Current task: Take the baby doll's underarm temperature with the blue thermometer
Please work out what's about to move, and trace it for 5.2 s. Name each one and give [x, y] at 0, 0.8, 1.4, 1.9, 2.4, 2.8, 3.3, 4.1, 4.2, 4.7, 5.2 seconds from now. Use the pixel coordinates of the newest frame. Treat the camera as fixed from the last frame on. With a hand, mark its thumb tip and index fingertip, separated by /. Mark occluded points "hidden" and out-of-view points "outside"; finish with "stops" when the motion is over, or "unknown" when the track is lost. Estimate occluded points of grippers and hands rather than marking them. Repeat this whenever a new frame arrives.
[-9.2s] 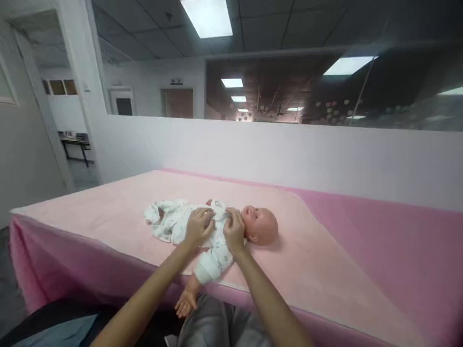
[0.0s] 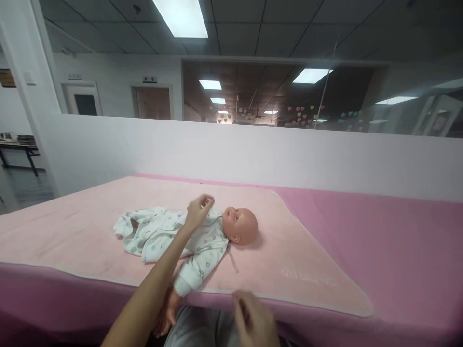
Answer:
blue thermometer: [233, 259] [215, 216] hidden hidden hidden hidden hidden hidden hidden hidden hidden
left hand: [211, 203]/[212, 203] [200, 206]/[198, 201] [200, 208]/[199, 203] [206, 198]/[207, 199] [206, 205]/[202, 214] [205, 204]/[199, 215] [203, 203]/[199, 214] [200, 204]/[199, 212] [200, 204]/[199, 212] [201, 204]/[200, 213] [206, 207]/[202, 211]
right hand: [238, 289]/[232, 286] [226, 215]/[222, 220] [204, 214]/[207, 209] unknown

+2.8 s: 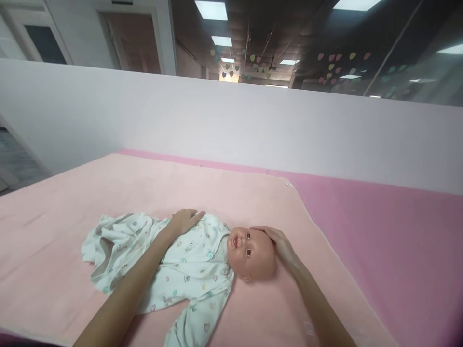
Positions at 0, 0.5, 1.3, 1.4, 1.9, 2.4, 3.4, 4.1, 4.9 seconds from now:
right hand: [266, 224]/[256, 225] [271, 227]/[260, 226] [272, 231]/[261, 226] [271, 232]/[261, 225] [271, 231]/[262, 226] [273, 230]/[263, 225] [276, 229]/[264, 224] [269, 232]/[258, 226] [269, 229]/[258, 223]

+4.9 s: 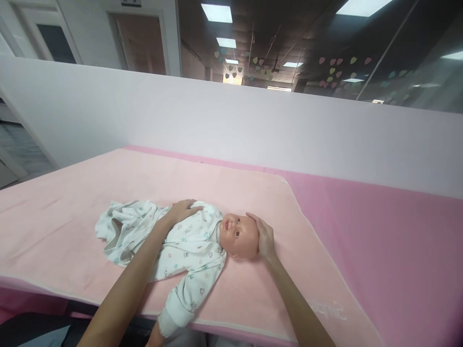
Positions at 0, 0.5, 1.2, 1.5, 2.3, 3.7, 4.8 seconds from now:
blue thermometer: hidden hidden hidden hidden [219, 214] [194, 203] [249, 280]
left hand: [201, 207]/[200, 204] [212, 242]/[212, 234] [204, 214]/[201, 211] [203, 219]/[200, 214] [204, 223]/[209, 214] [173, 203]/[176, 205] [209, 223]/[211, 227]
right hand: [259, 216]/[250, 212] [234, 201]/[232, 211] [213, 218]/[209, 215] [214, 219]/[214, 222] [232, 212]/[234, 221] [220, 202]/[229, 218] [273, 295]/[264, 298]

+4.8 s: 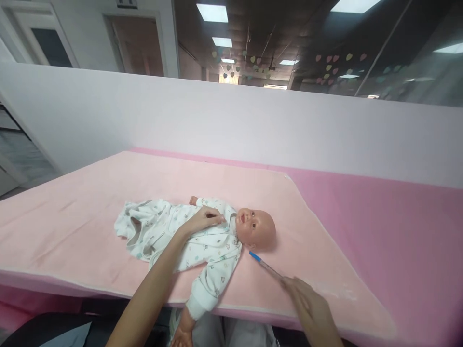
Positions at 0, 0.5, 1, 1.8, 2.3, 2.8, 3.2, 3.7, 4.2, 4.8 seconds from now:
blue thermometer: [266, 267] [253, 277] [248, 274] [248, 261] stops
left hand: [224, 217]/[225, 221] [225, 231]/[226, 229] [225, 228]/[226, 228] [223, 224]/[224, 228] [223, 226]/[224, 230] [223, 227]/[223, 231] [221, 236]/[227, 231] [220, 230]/[222, 232] stops
right hand: [291, 278]/[281, 282] [253, 296]/[251, 308] [250, 292]/[252, 305] [223, 231]/[222, 236] [226, 232]/[225, 235] [226, 232]/[224, 232] [226, 232]/[227, 232] [225, 233]/[225, 236] [225, 233]/[225, 238] [225, 233]/[226, 241]

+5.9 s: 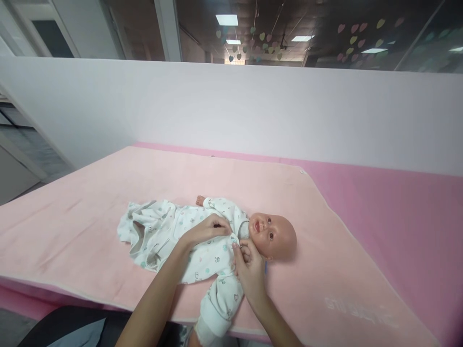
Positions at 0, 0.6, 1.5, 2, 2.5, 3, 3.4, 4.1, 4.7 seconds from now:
left hand: [232, 232]/[231, 238] [234, 235]/[235, 238] [215, 249]/[219, 241] [213, 249]/[217, 235] [212, 246]/[216, 241] [209, 247]/[216, 244] [208, 244]/[212, 246] [208, 243]/[211, 239] [193, 251]/[197, 238]
right hand: [234, 244]/[236, 249] [236, 244]/[238, 252] [223, 244]/[220, 245] [225, 244]/[220, 241] [219, 245]/[216, 243] [219, 246]/[217, 244] [220, 246]/[219, 243] [215, 248]/[214, 248] [200, 247]/[192, 239]

